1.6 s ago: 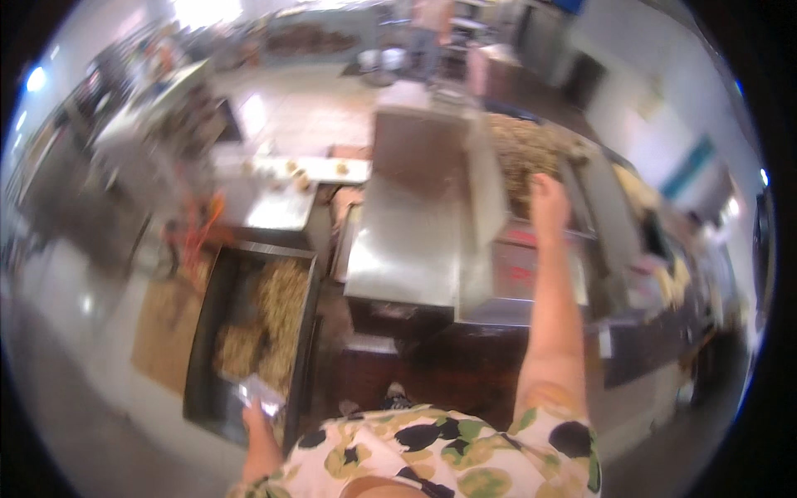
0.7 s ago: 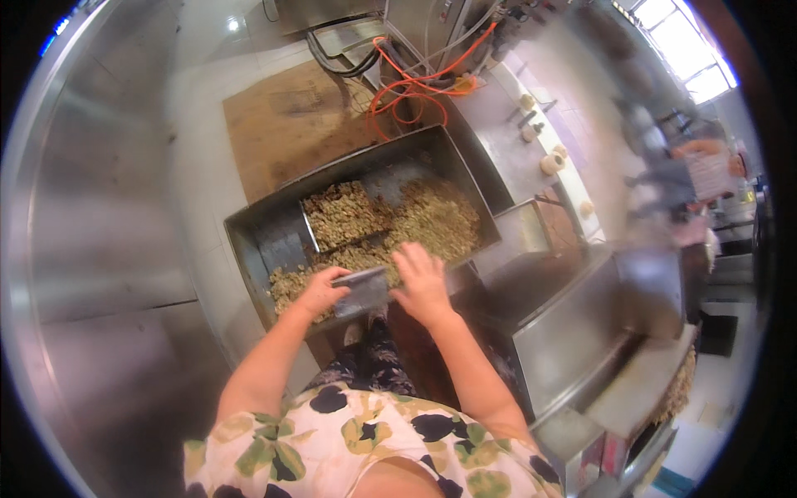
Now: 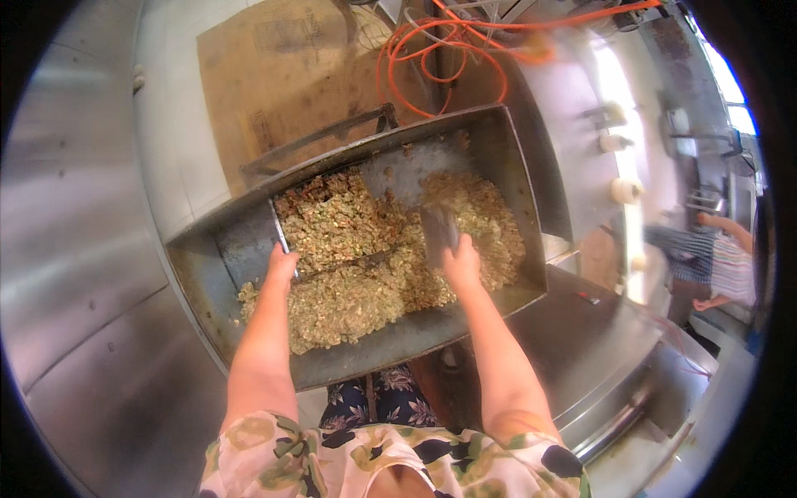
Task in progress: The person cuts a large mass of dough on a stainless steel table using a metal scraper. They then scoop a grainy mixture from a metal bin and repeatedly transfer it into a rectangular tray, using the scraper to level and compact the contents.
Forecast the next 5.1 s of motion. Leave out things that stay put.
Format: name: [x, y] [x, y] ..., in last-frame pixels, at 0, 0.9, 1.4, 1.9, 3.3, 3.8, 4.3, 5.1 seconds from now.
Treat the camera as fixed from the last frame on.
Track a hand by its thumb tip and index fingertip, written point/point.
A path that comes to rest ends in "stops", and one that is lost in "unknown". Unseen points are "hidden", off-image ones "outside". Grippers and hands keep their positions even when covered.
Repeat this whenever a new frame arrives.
small metal dough scraper: [438, 234] [435, 223] [438, 225] [438, 225] [438, 225] [438, 225] [438, 225] [435, 207]
large rectangular metal scoop: [334, 227] [340, 231] [346, 283] [424, 438] [675, 475] [649, 447] [227, 400] [255, 323]
left hand: [296, 255]/[291, 243] [303, 267]/[297, 251] [288, 328]/[283, 303] outside/[330, 453] unknown
right hand: [445, 249]/[457, 242] [446, 232]/[461, 211] [433, 260]/[434, 240] [544, 442]/[537, 400] outside outside outside/[588, 484] [442, 218]/[457, 219]

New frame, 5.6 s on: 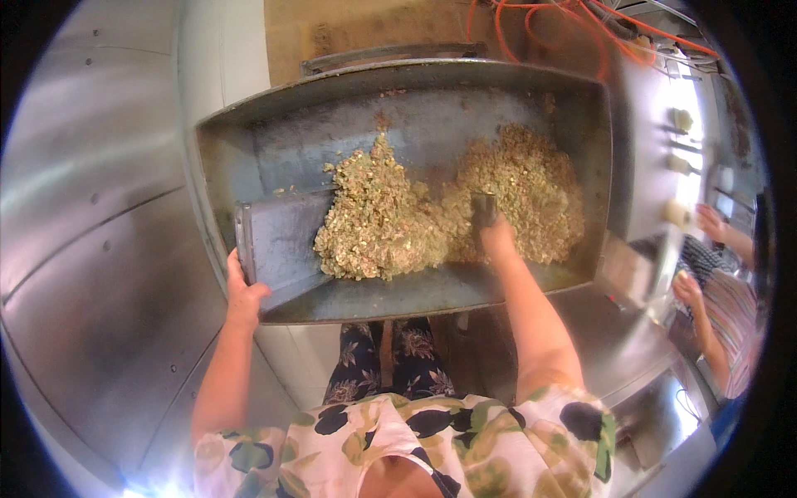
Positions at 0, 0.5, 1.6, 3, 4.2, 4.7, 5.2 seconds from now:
small metal dough scraper: [482, 214] [478, 211] [489, 199] stops
large rectangular metal scoop: [293, 243] [364, 211] [379, 201] [562, 457] outside [641, 466] [379, 260]
left hand: [266, 287]/[245, 244] [333, 222]/[323, 203] [336, 196]/[340, 200] outside unknown
right hand: [487, 230]/[491, 220] [466, 226]/[469, 215] [453, 186]/[448, 185] [614, 488]/[622, 447] outside outside outside

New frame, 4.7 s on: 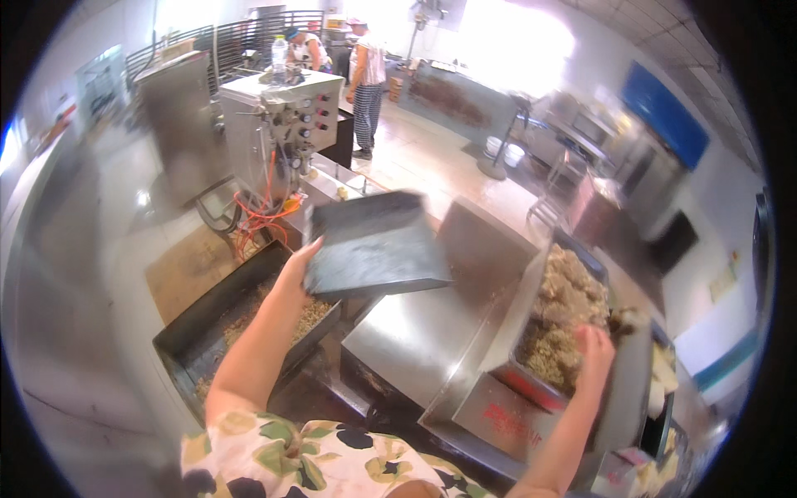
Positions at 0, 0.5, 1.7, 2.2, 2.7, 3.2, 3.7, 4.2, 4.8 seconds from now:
large rectangular metal scoop: [374, 249] [229, 362] [225, 372] stops
left hand: [322, 240]/[328, 246] [215, 367]/[219, 367] [210, 385]/[211, 385] [218, 377]/[219, 373] stops
right hand: [591, 329]/[584, 329] [550, 338]/[544, 339] [561, 332]/[559, 335] [566, 334]/[561, 336] [568, 345]/[561, 348] [564, 337]/[558, 339] stops

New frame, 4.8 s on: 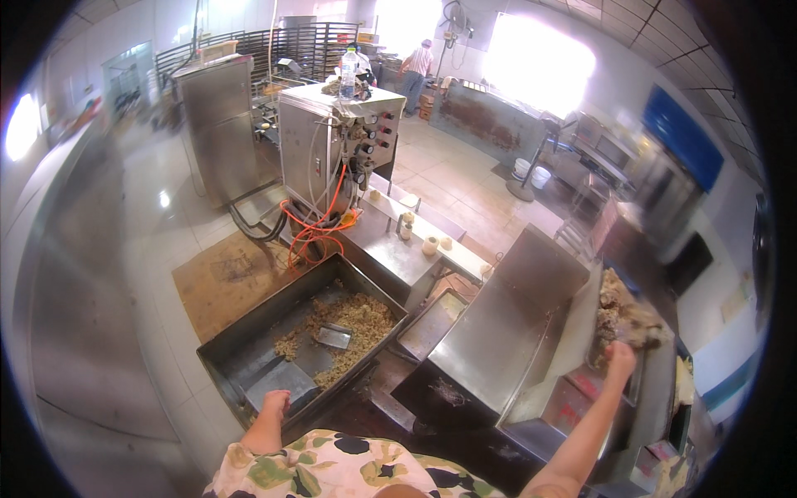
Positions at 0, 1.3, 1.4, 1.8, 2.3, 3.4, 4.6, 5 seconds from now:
left hand: [288, 393]/[290, 391] outside outside outside [371, 424]/[376, 420] [285, 369]/[289, 363] [284, 384]/[282, 373] [280, 389]/[277, 379]

